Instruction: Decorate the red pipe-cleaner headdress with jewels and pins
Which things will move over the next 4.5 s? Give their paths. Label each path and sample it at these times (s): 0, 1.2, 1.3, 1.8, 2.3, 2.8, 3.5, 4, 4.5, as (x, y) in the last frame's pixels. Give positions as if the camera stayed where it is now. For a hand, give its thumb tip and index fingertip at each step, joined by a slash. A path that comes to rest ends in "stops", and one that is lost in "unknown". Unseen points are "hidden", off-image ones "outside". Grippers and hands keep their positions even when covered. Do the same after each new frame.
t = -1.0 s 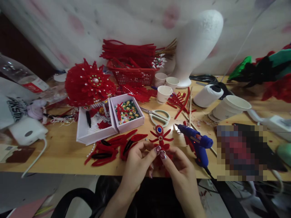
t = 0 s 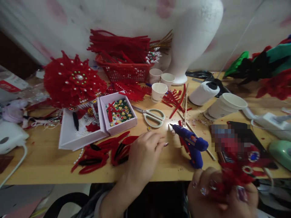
red pipe-cleaner ornament with jewels: (236, 176) (189, 166) (186, 165) (149, 154) (143, 155) (150, 152) (155, 151) stops
left hand: (163, 142)/(165, 141) (162, 132)/(162, 132) (162, 142)/(162, 142) (144, 151)/(151, 149) (140, 152)/(146, 151) (147, 148)/(151, 148) (147, 154)/(151, 153) (151, 165)/(156, 148) (136, 150)/(143, 144)

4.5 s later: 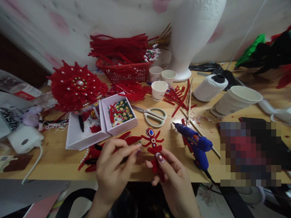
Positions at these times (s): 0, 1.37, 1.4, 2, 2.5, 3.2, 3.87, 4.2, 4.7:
left hand: (134, 150)/(140, 144) (147, 149)/(154, 148) (147, 149)/(154, 148) (129, 144)/(136, 144) (129, 149)/(133, 146) (135, 150)/(130, 157) (130, 150)/(133, 160) (126, 146)/(130, 156) (135, 154)/(128, 161)
right hand: (158, 156)/(155, 148) (160, 156)/(158, 147) (160, 156)/(158, 146) (157, 156)/(160, 146) (150, 158)/(156, 147) (152, 154)/(156, 145) (152, 153)/(156, 145) (153, 154)/(157, 145) (156, 154)/(158, 145)

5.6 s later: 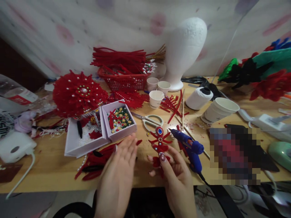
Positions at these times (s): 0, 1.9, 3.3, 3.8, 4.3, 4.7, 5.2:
red pipe-cleaner ornament with jewels: (161, 151) (158, 144) (156, 146) stops
left hand: (123, 143)/(130, 136) (121, 108)/(124, 109) (150, 145)/(154, 141) (149, 145)/(153, 144) (148, 147)/(153, 145) (148, 147)/(152, 144) (153, 145)/(148, 138)
right hand: (160, 157)/(161, 147) (158, 152)/(159, 143) (159, 150)/(155, 142) (158, 150)/(156, 142) (157, 150)/(155, 141) (157, 151)/(154, 144) (159, 153)/(156, 147)

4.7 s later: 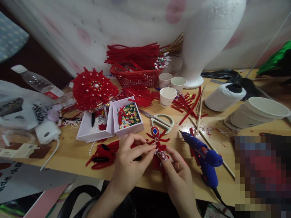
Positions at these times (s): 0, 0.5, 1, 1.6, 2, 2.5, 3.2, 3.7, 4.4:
red pipe-cleaner ornament with jewels: (159, 149) (161, 150) (157, 147) (153, 147) (153, 148) (152, 149) stops
left hand: (151, 148)/(156, 146) (157, 147)/(153, 139) (153, 143)/(154, 141) (149, 141)/(150, 144) (150, 142)/(150, 142) (146, 144)/(143, 135) (149, 144)/(155, 142) (152, 149)/(153, 146) (151, 146)/(153, 142)
right hand: (162, 155)/(160, 146) (163, 157)/(162, 150) (157, 158)/(158, 148) (153, 158)/(154, 149) stops

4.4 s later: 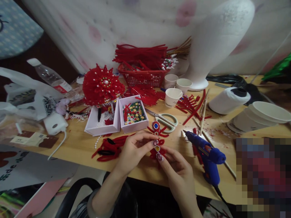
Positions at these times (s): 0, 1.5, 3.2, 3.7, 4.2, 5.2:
left hand: (157, 142)/(159, 138) (145, 146)/(151, 140) (131, 112)/(135, 115) (130, 113)/(134, 115) (133, 112)/(134, 115) (128, 115)/(133, 115)

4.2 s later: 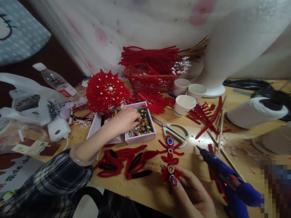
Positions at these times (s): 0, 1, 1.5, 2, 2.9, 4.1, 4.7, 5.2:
left hand: (138, 121)/(139, 123) (132, 125)/(138, 125) (144, 119)/(147, 122) (133, 116)/(134, 116) (166, 165)/(170, 160) (162, 160)/(165, 161) (139, 153)/(146, 157) (163, 159)/(170, 160)

